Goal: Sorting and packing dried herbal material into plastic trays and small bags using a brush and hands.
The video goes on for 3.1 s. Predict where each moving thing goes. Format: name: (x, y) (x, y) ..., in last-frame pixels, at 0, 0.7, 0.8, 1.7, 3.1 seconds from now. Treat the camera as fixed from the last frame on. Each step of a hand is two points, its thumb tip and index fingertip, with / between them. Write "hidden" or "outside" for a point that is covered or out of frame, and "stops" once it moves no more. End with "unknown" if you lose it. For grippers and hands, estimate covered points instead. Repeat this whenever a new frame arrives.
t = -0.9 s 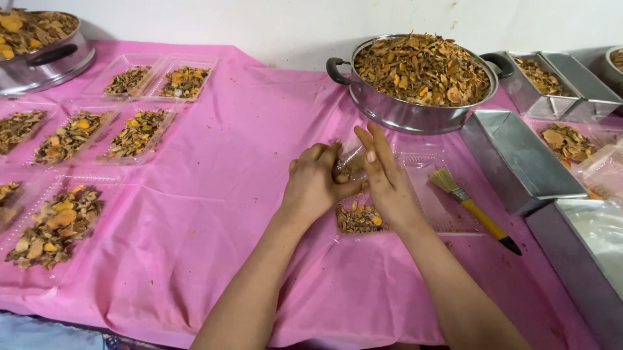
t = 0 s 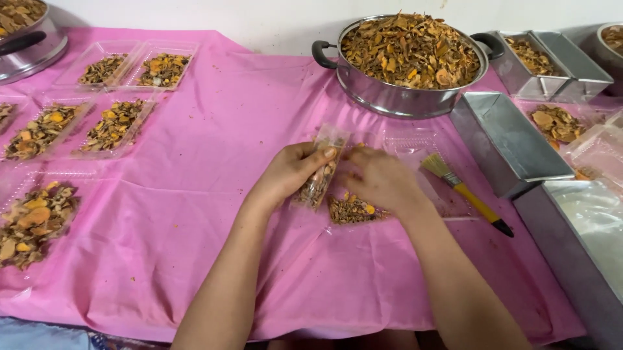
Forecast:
left hand: (341, 150)/(337, 161) (332, 144)/(326, 165) (332, 144)/(325, 168) (341, 145)/(339, 169) (334, 142)/(316, 167)
right hand: (343, 178)/(347, 163) (330, 180)/(338, 165) (326, 177)/(338, 166) (344, 167)/(355, 162) (377, 212)/(343, 202)

